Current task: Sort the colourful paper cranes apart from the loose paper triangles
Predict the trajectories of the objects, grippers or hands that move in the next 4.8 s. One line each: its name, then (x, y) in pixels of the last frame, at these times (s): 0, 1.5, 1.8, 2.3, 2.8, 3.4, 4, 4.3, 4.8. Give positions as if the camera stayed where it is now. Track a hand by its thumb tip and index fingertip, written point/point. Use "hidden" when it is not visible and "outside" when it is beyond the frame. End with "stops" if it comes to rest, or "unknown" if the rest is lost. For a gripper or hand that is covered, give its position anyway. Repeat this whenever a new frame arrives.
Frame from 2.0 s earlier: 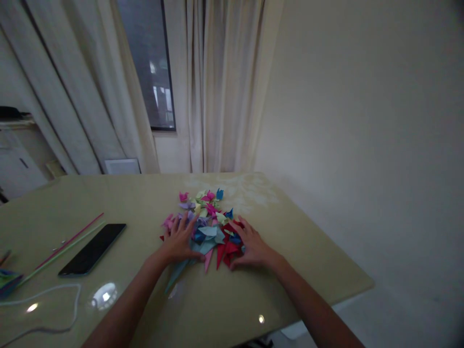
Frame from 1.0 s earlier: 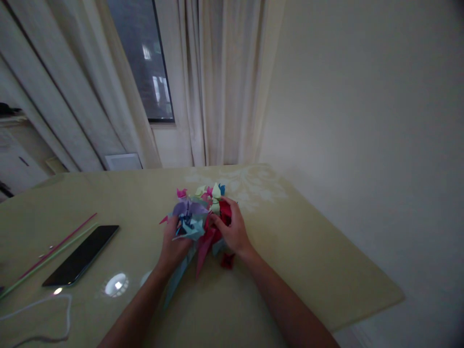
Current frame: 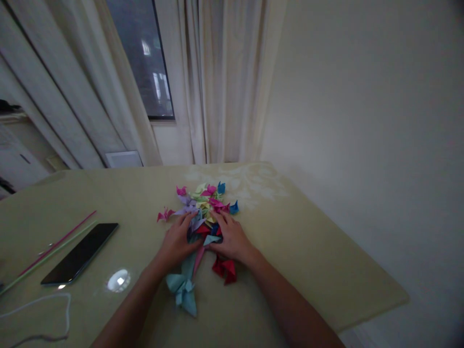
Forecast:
pile of colourful origami: (202, 220) (197, 216) (198, 216) (192, 209) (190, 209) (181, 195) (182, 192) (177, 191) (177, 191)
pink paper triangle: hidden (208, 209) (206, 213) (207, 206) (205, 215) (195, 201) (201, 188) (202, 188) (202, 182)
light blue paper triangle: hidden (196, 231) (195, 225) (193, 217) (193, 222) (176, 215) (169, 207) (168, 208) (172, 211)
light blue paper triangle: (188, 269) (185, 263) (193, 247) (184, 262) hidden hidden hidden hidden hidden
yellow folded paper piece: hidden hidden hidden hidden (212, 215) (178, 285) stops
left hand: (201, 237)/(197, 212) (184, 284)/(195, 227) (198, 245)/(199, 219) (191, 229)/(192, 214) (197, 238)/(190, 211) (186, 224)/(173, 204) (167, 217)/(164, 215) (167, 216)/(163, 221) (172, 217)/(171, 218)
right hand: (206, 249)/(211, 211) (218, 271)/(209, 228) (221, 254)/(220, 215) (217, 222)/(220, 202) (198, 201)/(205, 200) (185, 201)/(186, 199) (194, 179)/(198, 170) (194, 180)/(196, 177) (192, 173)/(196, 172)

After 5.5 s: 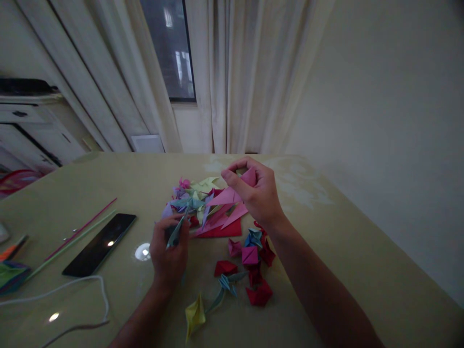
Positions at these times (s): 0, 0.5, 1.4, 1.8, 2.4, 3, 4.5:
pink paper triangle: (232, 192) (230, 195) (226, 198) (223, 199) (222, 202) (221, 203) (214, 210)
light blue paper triangle: (176, 232) (198, 232) (200, 231) (204, 235) (199, 228) (199, 229) (197, 222)
left hand: (186, 223)/(180, 224) (194, 234)/(190, 236) (194, 234)/(191, 235) (192, 238)/(195, 238) (189, 235)/(190, 235) (192, 234)/(192, 235) (194, 230)/(193, 219)
right hand: (223, 170)/(227, 175) (222, 170)/(227, 177) (218, 180)/(219, 184) (215, 179)/(218, 183) (217, 181)/(220, 185) (212, 183)/(215, 186) (208, 193)/(218, 197)

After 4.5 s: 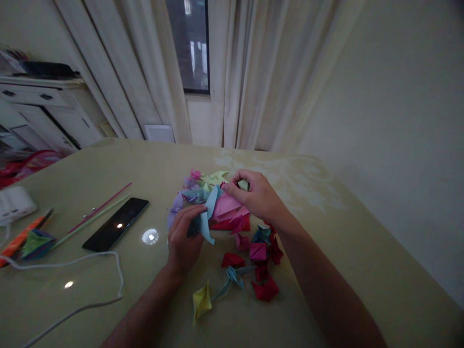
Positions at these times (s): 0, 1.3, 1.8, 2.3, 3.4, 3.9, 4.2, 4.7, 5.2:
pile of colourful origami: (206, 195) (206, 195) (206, 195) (206, 195) (206, 195) (206, 195) (206, 195) (206, 195) (218, 218)
pink paper triangle: (228, 203) (225, 198) (226, 198) (226, 198) (241, 257) (230, 294) (231, 284) (262, 209) (252, 213)
light blue paper triangle: (208, 213) (209, 213) (212, 211) (211, 211) (224, 243) (226, 263) (228, 262) (197, 199) (203, 206)
yellow folded paper piece: (202, 301) (202, 301) (202, 301) (202, 301) (202, 301) (202, 301) (202, 301) (202, 301) (198, 279)
left hand: (205, 220)/(205, 209) (213, 222)/(211, 211) (213, 222)/(212, 212) (211, 221)/(211, 211) (232, 245)/(229, 233) (237, 256)/(230, 260) (237, 251)/(228, 253) (198, 209)/(182, 196) (264, 315)/(280, 273)
right hand: (223, 185)/(231, 190) (224, 188)/(225, 183) (225, 189)/(227, 185) (224, 191)/(224, 187) (245, 291)/(251, 273) (225, 339)/(236, 322) (244, 327)/(242, 340) (284, 229)/(281, 226) (298, 214)/(304, 204)

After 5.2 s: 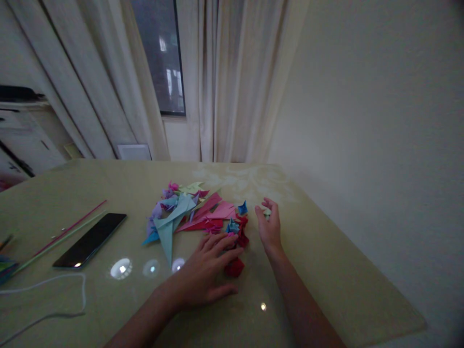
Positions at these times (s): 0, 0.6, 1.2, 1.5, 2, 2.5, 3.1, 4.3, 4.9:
pile of colourful origami: (192, 215) (191, 212) (191, 210) (189, 210) (196, 209) (179, 210) (179, 205) (174, 208) (174, 208)
pink paper triangle: (223, 212) (217, 211) (209, 210) (206, 207) (204, 208) (202, 209) (199, 199) hidden (196, 196)
light blue paper triangle: (180, 210) (180, 210) (179, 215) (181, 212) (201, 217) (180, 213) (174, 205) stops
light blue paper triangle: (165, 239) (165, 239) (165, 237) (165, 243) (186, 262) (168, 245) (165, 222) (166, 226) (166, 226)
light green folded paper piece: (266, 211) hidden hidden hidden hidden (239, 203) (242, 208) (237, 255) (235, 257)
red paper crane: hidden hidden hidden hidden hidden hidden (219, 204) (220, 195) (265, 203)
yellow folded paper piece: (177, 273) (173, 258) (173, 264) (173, 264) (199, 255) (189, 240) stops
red paper triangle: (203, 226) (206, 225) (208, 224) (205, 222) (213, 224) (190, 234) hidden hidden hidden
left hand: (233, 288)/(244, 251) (221, 246)/(224, 230) (180, 196)/(163, 178) (168, 218)/(158, 203) (199, 253)/(197, 214) (173, 217)/(167, 200) (200, 231)/(207, 224) (226, 194)/(227, 196) (217, 207)/(218, 203)
right hand: (257, 206)/(262, 199) (223, 227)/(225, 215) (224, 227)/(230, 210) (214, 248)/(223, 213) (223, 212)/(221, 204) (205, 214)/(206, 200) (241, 219)/(240, 207) (237, 235)/(240, 237) (265, 206)/(267, 196)

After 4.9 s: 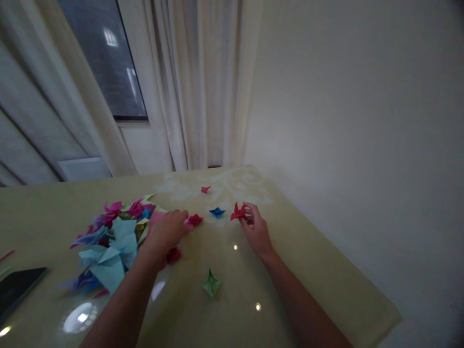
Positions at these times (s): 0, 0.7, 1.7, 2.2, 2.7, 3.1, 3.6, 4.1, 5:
pile of colourful origami: (125, 240) (125, 240) (125, 240) (125, 240) (125, 240) (129, 243) (150, 244) (143, 243) (136, 242)
pink paper triangle: (157, 218) (182, 213) (247, 292) stops
light green folded paper piece: (211, 284) (212, 273) (235, 235) stops
red folded paper piece: (195, 220) (195, 220) (199, 223) (244, 219) (230, 238) (228, 241) (233, 236) (232, 243) (234, 243)
magenta paper crane: hidden hidden hidden hidden hidden hidden hidden (137, 210) (254, 213)
left hand: (185, 227)/(187, 221) (183, 221)/(179, 220) (198, 226)/(201, 224) (229, 229)/(230, 212) (175, 222)/(175, 219) (140, 232)/(131, 222) (115, 221)/(123, 214) (135, 215)/(139, 217) (217, 218)/(223, 211)
right hand: (239, 217)/(241, 204) (210, 286)/(207, 276) (232, 237)/(232, 235) (235, 225)/(235, 218) (231, 237)/(223, 236) (226, 240)/(221, 234) (231, 239)/(229, 240) (230, 235)/(228, 236) (256, 207)/(256, 207)

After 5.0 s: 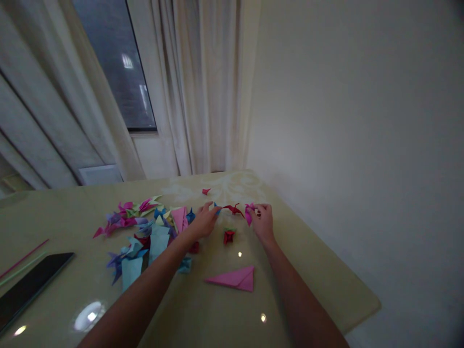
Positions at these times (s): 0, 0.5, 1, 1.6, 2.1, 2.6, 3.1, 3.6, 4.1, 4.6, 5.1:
pile of colourful origami: (145, 234) (145, 234) (145, 234) (145, 234) (145, 234) (145, 234) (145, 234) (145, 234) (145, 234) (144, 234) (157, 227)
pink paper triangle: (237, 279) (237, 279) (237, 279) (237, 279) (232, 280) (240, 279) (248, 279) stops
light blue paper triangle: (159, 243) (159, 243) (155, 232) (215, 280) (233, 275) (239, 295) stops
light blue paper triangle: (131, 272) (131, 272) (131, 272) (131, 272) (131, 272) (131, 272) (131, 272) (131, 272) (131, 272) (109, 315) (111, 309)
light blue folded paper piece: (185, 264) (185, 264) (185, 264) hidden hidden hidden (206, 259) (230, 239) (242, 237) stops
yellow folded paper piece: (129, 307) (129, 307) (129, 307) (129, 307) (129, 307) (129, 307) (129, 307) (129, 307) (115, 301) (104, 297) hidden
blue paper crane: (216, 208) (200, 209) stops
left hand: (215, 217)/(221, 211) (180, 213)/(184, 212) (153, 240)/(153, 241) (205, 264)/(208, 261) (212, 273)/(218, 271) (210, 271)/(211, 265) (205, 274)/(209, 275) (199, 265)/(206, 252) (177, 242)/(183, 231) (128, 224)/(122, 223) (165, 221)/(160, 204)
right hand: (249, 206)/(250, 207) (251, 209)/(254, 206) (239, 210)/(239, 205) (223, 265)/(228, 266) (250, 280)/(246, 281) (237, 315)/(235, 286) (207, 266)/(204, 248) (238, 236)/(239, 237) (256, 233)/(249, 229) (247, 227)/(243, 228) (236, 227)/(234, 222)

